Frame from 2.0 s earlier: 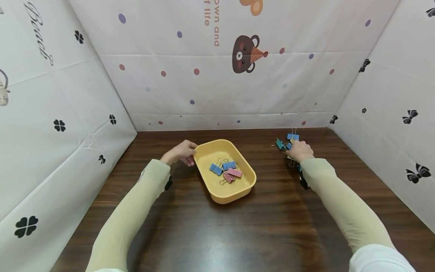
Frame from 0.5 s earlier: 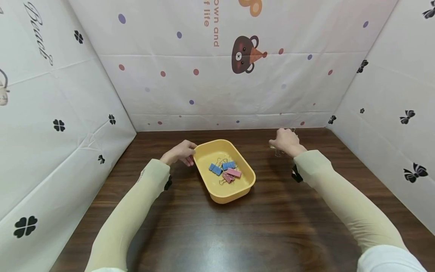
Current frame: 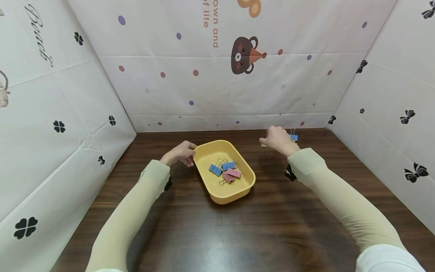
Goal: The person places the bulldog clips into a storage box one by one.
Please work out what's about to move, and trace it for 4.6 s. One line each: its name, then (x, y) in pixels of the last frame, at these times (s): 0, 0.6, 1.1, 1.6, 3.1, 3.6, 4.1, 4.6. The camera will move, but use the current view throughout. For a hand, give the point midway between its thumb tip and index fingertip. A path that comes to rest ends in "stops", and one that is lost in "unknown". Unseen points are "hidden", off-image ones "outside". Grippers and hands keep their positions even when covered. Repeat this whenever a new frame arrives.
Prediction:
yellow bulldog clip: (264, 145) (252, 145) hidden hidden (231, 170) stops
right hand: (268, 141) (256, 141) (245, 143) (234, 149) (267, 138) (284, 141) (295, 155) (300, 163)

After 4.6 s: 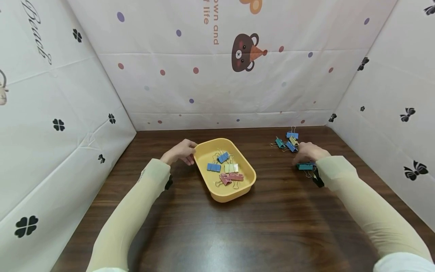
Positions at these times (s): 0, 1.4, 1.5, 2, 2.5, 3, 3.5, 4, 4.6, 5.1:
teal bulldog clip: (305, 167) (298, 159) (297, 158) (289, 154) (279, 152) (267, 150) (257, 149) (244, 150) hidden hidden
right hand: (300, 161) (297, 156) (297, 155) (289, 151) (277, 148) (265, 146) (255, 144) (243, 146) (231, 151) (229, 155)

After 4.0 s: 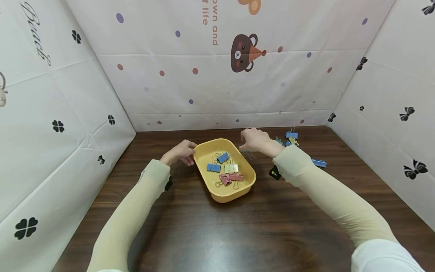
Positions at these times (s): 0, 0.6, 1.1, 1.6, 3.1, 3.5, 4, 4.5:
teal bulldog clip: (244, 150) hidden hidden hidden (223, 170) stops
right hand: (242, 146) (231, 151) (229, 156) (226, 157) (292, 144) (307, 147) (313, 155) (318, 156)

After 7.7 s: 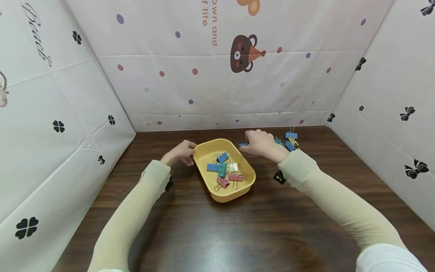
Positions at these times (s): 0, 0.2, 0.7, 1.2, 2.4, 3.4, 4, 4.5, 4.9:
blue bulldog clip: (243, 145) (238, 148) (236, 173) stops
blue bulldog clip: (290, 146) (290, 146) (290, 146) hidden hidden (287, 147) (279, 144) (271, 141) (265, 139)
right hand: (246, 147) (241, 150) (238, 149) (273, 134) (290, 145) (294, 140) (286, 138) (278, 134) (272, 132)

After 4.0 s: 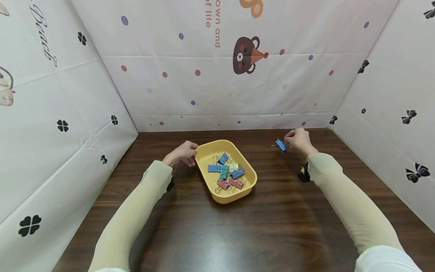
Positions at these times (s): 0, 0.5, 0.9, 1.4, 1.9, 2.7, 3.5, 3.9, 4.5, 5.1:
blue bulldog clip: (281, 146) (273, 142) (267, 141) (257, 141) (245, 147) (235, 166) stops
right hand: (288, 139) (281, 136) (274, 133) (262, 134) (249, 138) (262, 136) (280, 137) (281, 142) (286, 144) (286, 141)

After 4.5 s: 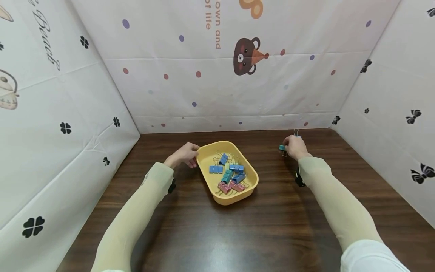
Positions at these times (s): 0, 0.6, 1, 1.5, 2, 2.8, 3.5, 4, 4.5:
teal bulldog clip: (282, 148) (282, 149) (277, 147) (273, 143) (268, 141) (253, 142) (237, 147) (231, 152) (217, 174)
right hand: (288, 145) (287, 142) (286, 139) (282, 135) (276, 133) (260, 133) (242, 137) (234, 142) (233, 146)

